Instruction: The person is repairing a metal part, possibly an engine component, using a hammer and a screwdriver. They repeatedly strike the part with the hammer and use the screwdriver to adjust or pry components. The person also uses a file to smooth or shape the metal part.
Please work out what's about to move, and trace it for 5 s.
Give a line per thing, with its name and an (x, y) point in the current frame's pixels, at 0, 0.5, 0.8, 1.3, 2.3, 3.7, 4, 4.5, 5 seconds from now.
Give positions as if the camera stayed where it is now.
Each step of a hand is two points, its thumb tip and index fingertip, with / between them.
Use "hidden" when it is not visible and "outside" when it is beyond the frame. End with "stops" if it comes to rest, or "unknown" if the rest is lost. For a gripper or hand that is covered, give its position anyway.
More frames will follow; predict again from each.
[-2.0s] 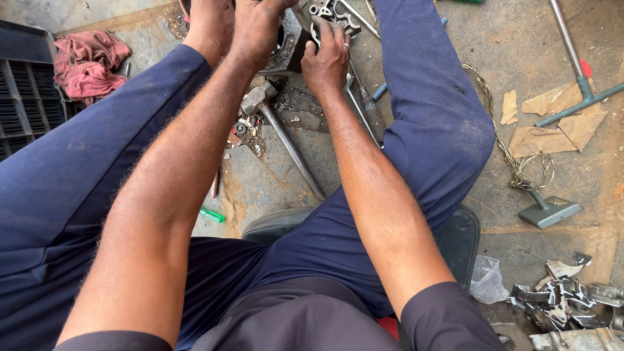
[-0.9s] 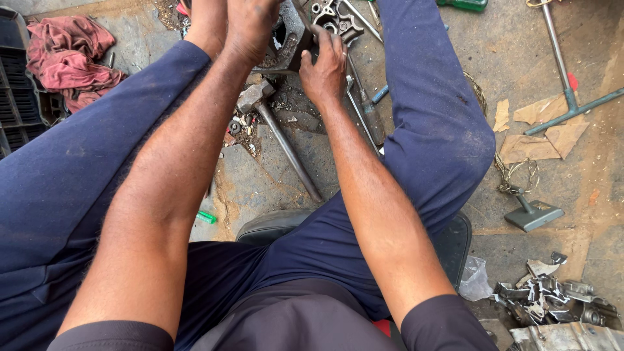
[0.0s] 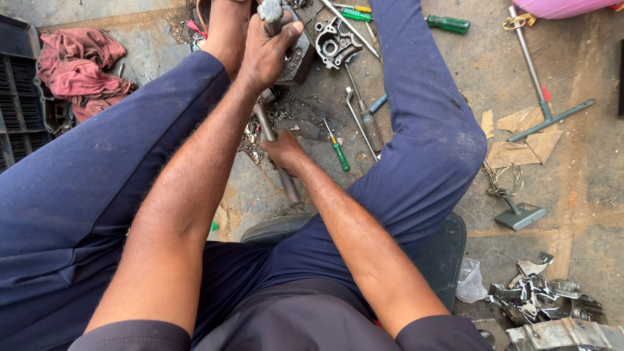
steel-handled sledge hammer: (270, 135) (337, 115) (371, 91) (321, 102) (338, 120) (345, 132) (343, 133) (337, 141) (304, 123)
long steel punch rod: (271, 20) (285, 34) (281, 33) (264, 45) (241, 27) (303, 121) (297, 136) stops
left hand: (300, 26)/(281, 42) (320, 25)/(299, 48) (313, 20)/(296, 43) (296, 35)/(290, 48) (274, 11)/(265, 6) (313, 123)/(298, 111) (252, 73)/(243, 53) (191, 100)/(191, 69) (280, 77)/(282, 16)
right hand: (265, 147)/(273, 146) (321, 154)/(329, 142) (363, 155)/(396, 99) (338, 150)/(358, 96) (350, 159)/(371, 114) (331, 121)/(342, 108) (329, 128)/(346, 119) (342, 155)/(353, 143) (341, 143)/(351, 138)

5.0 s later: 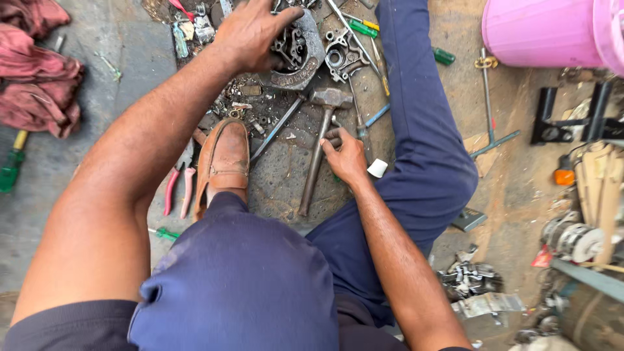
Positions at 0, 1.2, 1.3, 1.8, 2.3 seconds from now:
small grey metal engine part: (288, 47) (269, 69) (269, 70) (269, 77) (275, 83)
left hand: (276, 66)/(296, 7) (272, 78)/(245, 60) (272, 82)/(245, 63) (274, 95)/(251, 70) (281, 101)/(262, 74)

